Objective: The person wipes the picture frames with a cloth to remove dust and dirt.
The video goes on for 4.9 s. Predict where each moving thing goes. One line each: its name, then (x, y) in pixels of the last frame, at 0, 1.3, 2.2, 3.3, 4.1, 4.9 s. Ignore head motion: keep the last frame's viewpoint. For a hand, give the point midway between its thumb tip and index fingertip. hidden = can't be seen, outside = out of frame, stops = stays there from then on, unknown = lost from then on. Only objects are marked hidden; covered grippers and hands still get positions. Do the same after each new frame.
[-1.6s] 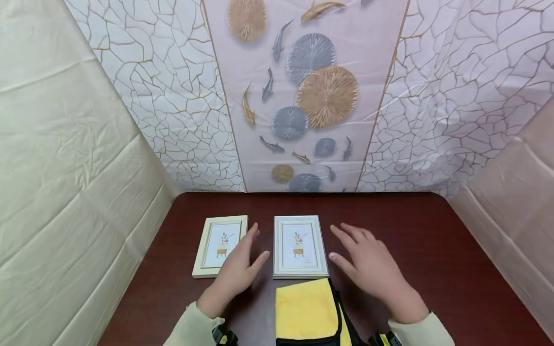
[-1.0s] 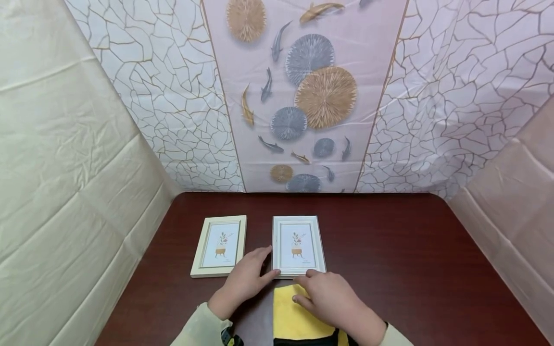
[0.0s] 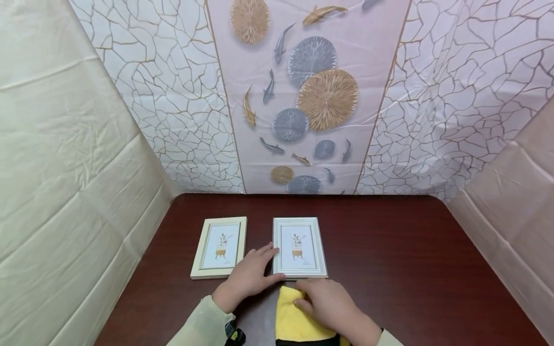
yellow cleaning cloth with black trim: (303, 317) (328, 235) (309, 231) (311, 221) (312, 222) (317, 226)
right hand: (302, 298) (329, 214) (295, 219) (288, 223) (293, 222) (300, 221)

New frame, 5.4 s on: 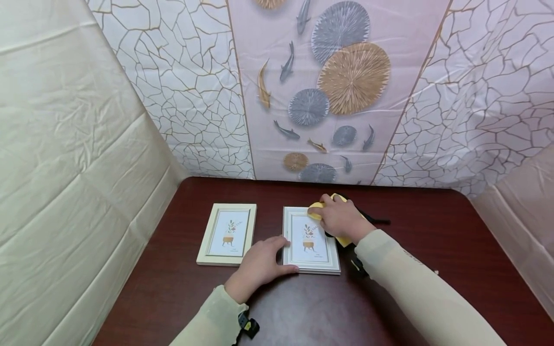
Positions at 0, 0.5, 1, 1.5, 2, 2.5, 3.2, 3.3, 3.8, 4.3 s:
yellow cleaning cloth with black trim: (338, 222) (343, 226) (346, 231) (346, 237) (345, 241) (346, 244) (348, 251) (348, 252) (350, 261) (354, 273)
right hand: (319, 214) (324, 214) (328, 214) (330, 215) (331, 216) (332, 220) (332, 226) (333, 227) (335, 234) (339, 245)

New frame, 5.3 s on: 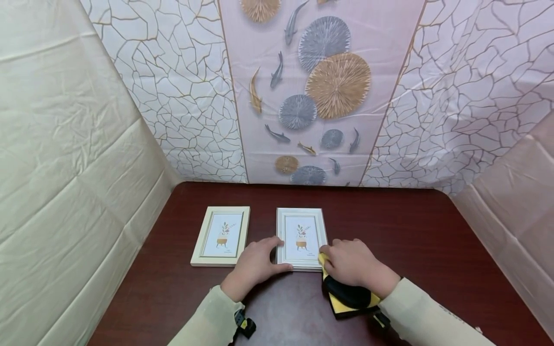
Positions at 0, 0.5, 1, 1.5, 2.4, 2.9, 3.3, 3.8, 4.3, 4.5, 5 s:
yellow cleaning cloth with black trim: (347, 286) (348, 288) (348, 287) (344, 273) (338, 255) (335, 246) (332, 241) (331, 238) (328, 236) (327, 235) (321, 230)
right hand: (334, 259) (334, 262) (334, 257) (330, 246) (328, 229) (326, 221) (322, 215) (319, 213) (315, 213) (313, 213) (306, 215)

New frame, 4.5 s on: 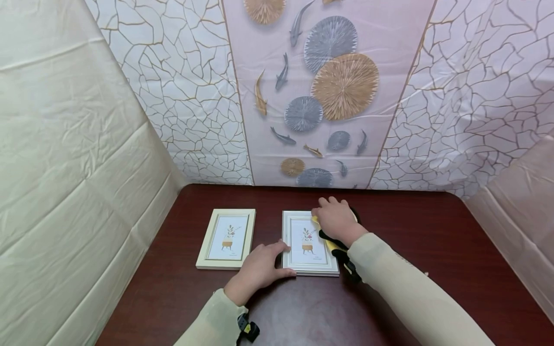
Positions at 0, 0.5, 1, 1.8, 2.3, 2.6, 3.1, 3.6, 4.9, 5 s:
yellow cleaning cloth with black trim: (333, 238) (328, 233) (320, 229) (333, 234) (338, 241) (340, 247) (344, 261) (350, 274) (342, 280) (342, 280)
right hand: (320, 216) (313, 218) (301, 215) (319, 215) (327, 219) (329, 224) (332, 236) (335, 250) (325, 260) (325, 260)

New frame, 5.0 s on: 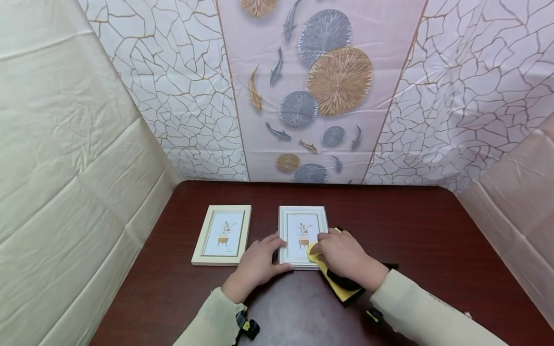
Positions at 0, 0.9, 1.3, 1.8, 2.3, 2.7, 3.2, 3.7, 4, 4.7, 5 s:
yellow cleaning cloth with black trim: (338, 274) (332, 260) (331, 252) (329, 244) (327, 237) (325, 234) (325, 232) (323, 232) (320, 232) stops
right hand: (320, 255) (320, 242) (319, 235) (318, 227) (316, 220) (315, 217) (314, 216) (311, 217) (306, 218) (299, 218) (299, 219)

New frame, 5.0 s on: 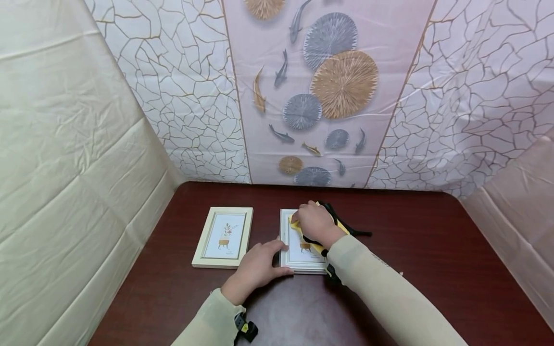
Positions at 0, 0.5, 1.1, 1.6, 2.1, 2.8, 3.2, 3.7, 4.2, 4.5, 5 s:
yellow cleaning cloth with black trim: (320, 235) (319, 236) (319, 241) (320, 247) (322, 254) (323, 260) (324, 261) (325, 261) (325, 261) (326, 260) (332, 260)
right hand: (301, 222) (300, 225) (300, 231) (300, 238) (301, 245) (304, 254) (303, 257) (301, 261) (301, 262) (304, 265) (309, 262)

